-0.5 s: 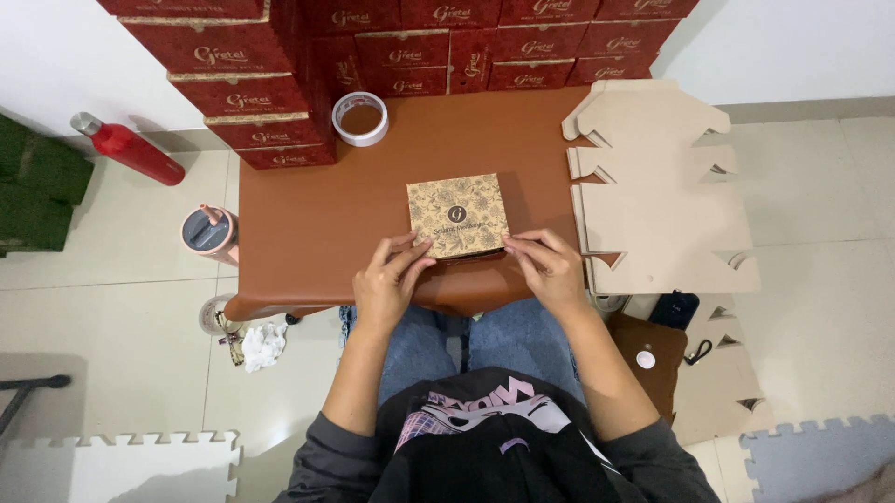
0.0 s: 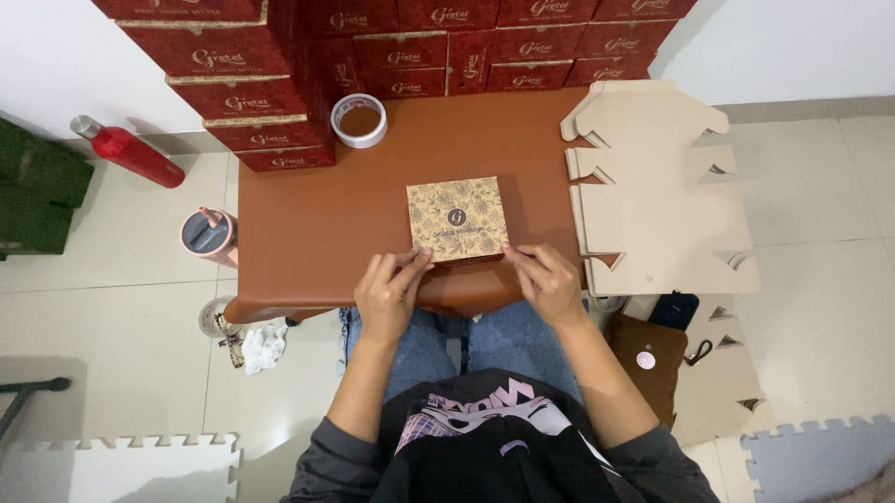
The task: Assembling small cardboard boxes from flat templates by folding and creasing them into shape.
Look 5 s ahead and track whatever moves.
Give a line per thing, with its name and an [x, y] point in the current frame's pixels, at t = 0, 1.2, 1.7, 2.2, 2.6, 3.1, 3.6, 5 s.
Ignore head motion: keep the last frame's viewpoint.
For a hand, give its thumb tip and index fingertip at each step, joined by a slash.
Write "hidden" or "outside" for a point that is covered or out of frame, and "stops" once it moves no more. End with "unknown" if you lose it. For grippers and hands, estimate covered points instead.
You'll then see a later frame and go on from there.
small red cardboard box with tan floral lid: [457, 221] [454, 220] [453, 221] [465, 217] [467, 214] [466, 222] [474, 211] [469, 225]
left hand: [429, 265]/[430, 257] [420, 268]/[430, 254] [443, 270]/[391, 208] [441, 256]/[414, 213] [452, 267]/[419, 231] [425, 249]/[422, 228] [428, 227]/[402, 190] [419, 258]/[437, 229]
right hand: [517, 257]/[506, 254] [511, 251]/[501, 244] [509, 236]/[497, 235] [512, 222]/[501, 219] [510, 225]/[501, 222] [509, 233]/[500, 231] [539, 150]/[544, 128] [522, 255]/[506, 235]

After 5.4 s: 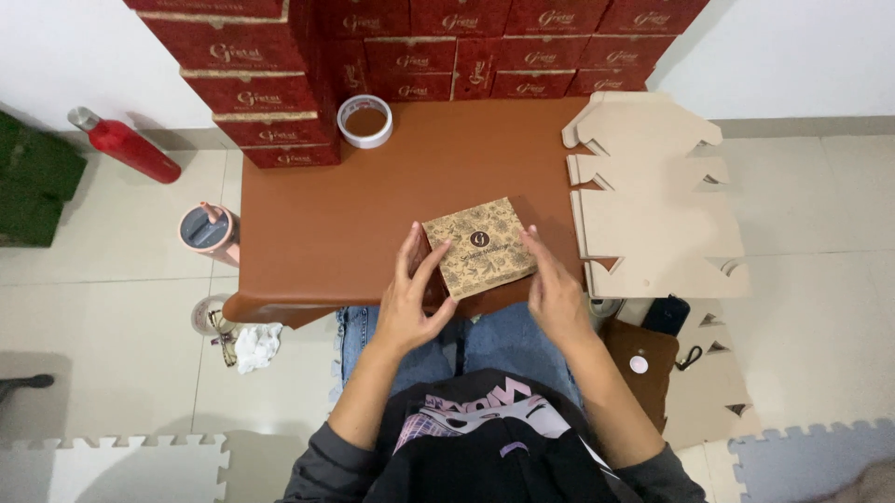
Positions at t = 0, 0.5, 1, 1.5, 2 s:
left hand: [452, 302]/[451, 245] [460, 300]/[462, 289] [454, 290]/[457, 282] [452, 294]/[456, 288] [441, 293]/[426, 263]
right hand: [540, 275]/[522, 236] [535, 281]/[523, 268] [533, 282]/[523, 271] [528, 283]/[523, 273] [518, 289]/[531, 255]

